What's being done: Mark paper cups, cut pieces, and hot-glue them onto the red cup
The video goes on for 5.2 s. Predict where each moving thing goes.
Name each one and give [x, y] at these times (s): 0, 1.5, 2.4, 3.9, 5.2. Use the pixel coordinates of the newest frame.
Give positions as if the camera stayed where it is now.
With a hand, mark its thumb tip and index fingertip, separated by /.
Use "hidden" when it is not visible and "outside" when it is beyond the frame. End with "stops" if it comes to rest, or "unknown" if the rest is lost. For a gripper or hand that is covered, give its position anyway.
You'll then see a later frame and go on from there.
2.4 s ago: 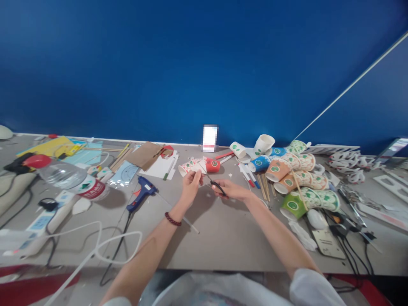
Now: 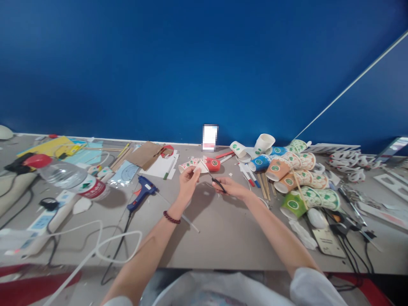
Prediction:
black-handled scissors: [215, 180] [216, 179] [216, 179] [223, 170] [218, 176]
small white paper piece: [201, 167] [203, 168] [204, 169] [209, 174] [200, 169]
left hand: [201, 169]/[200, 175] [205, 170]/[203, 177] [204, 171]/[202, 177] [209, 174]/[207, 179] [201, 170]/[201, 177]
right hand: [211, 183]/[218, 189] [211, 180]/[219, 187] [210, 180]/[218, 188] [214, 179]/[219, 175] [212, 180]/[217, 187]

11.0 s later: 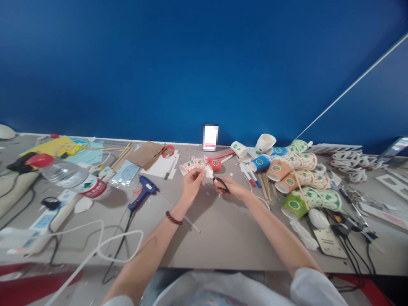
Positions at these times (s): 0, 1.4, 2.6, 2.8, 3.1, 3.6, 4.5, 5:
black-handled scissors: [216, 179] [216, 180] [216, 179] [216, 179] [217, 179] [221, 173] [230, 168] [239, 173]
right hand: [213, 180]/[220, 188] [213, 180]/[220, 187] [212, 181]/[219, 187] [212, 181]/[219, 188] [211, 181]/[217, 188] [213, 178]/[217, 179] [223, 171]/[225, 175] [235, 177]/[240, 183]

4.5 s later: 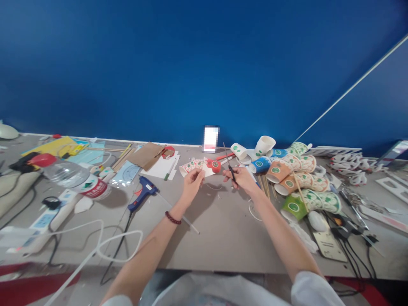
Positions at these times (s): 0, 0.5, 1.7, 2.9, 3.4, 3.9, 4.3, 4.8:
black-handled scissors: [230, 169] [240, 176] [236, 180] stops
small white paper piece: [207, 171] [209, 173] [205, 187] hidden hidden [209, 193] stops
left hand: [205, 171]/[204, 178] [206, 173]/[205, 178] [203, 189]/[204, 181] [210, 198]/[211, 200] [208, 198]/[215, 198] [214, 195]/[212, 186] [215, 198]/[216, 199] [212, 196]/[214, 197]
right hand: [223, 172]/[225, 176] [235, 178]/[240, 184] [235, 182]/[237, 185] [237, 184]/[241, 184] [237, 185]/[240, 184] [249, 181]/[248, 179] stops

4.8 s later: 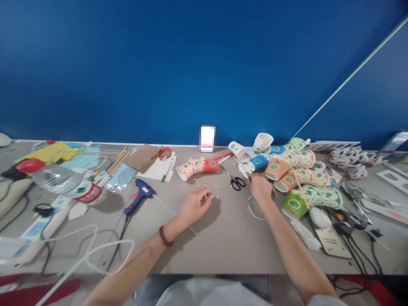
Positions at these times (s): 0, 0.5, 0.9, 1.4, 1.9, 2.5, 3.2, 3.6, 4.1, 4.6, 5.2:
white marker with red end: [246, 175] [238, 195] [254, 247] [262, 285] [272, 210] [224, 187] [223, 182] stops
red marker cap: hidden [221, 205] [224, 250] [224, 287] [214, 227] hidden hidden hidden hidden hidden hidden
left hand: [210, 196]/[212, 197] [223, 210]/[222, 208] [228, 254]/[221, 254] [231, 298]/[218, 291] [211, 227]/[212, 226] [209, 203]/[207, 201] [217, 204]/[215, 200] stops
right hand: [248, 179]/[248, 180] [228, 202]/[232, 198] [235, 244]/[230, 254] [249, 295]/outside [258, 201]/[249, 204] [214, 181]/[213, 184] [218, 177]/[217, 181] [215, 179]/[217, 184] stops

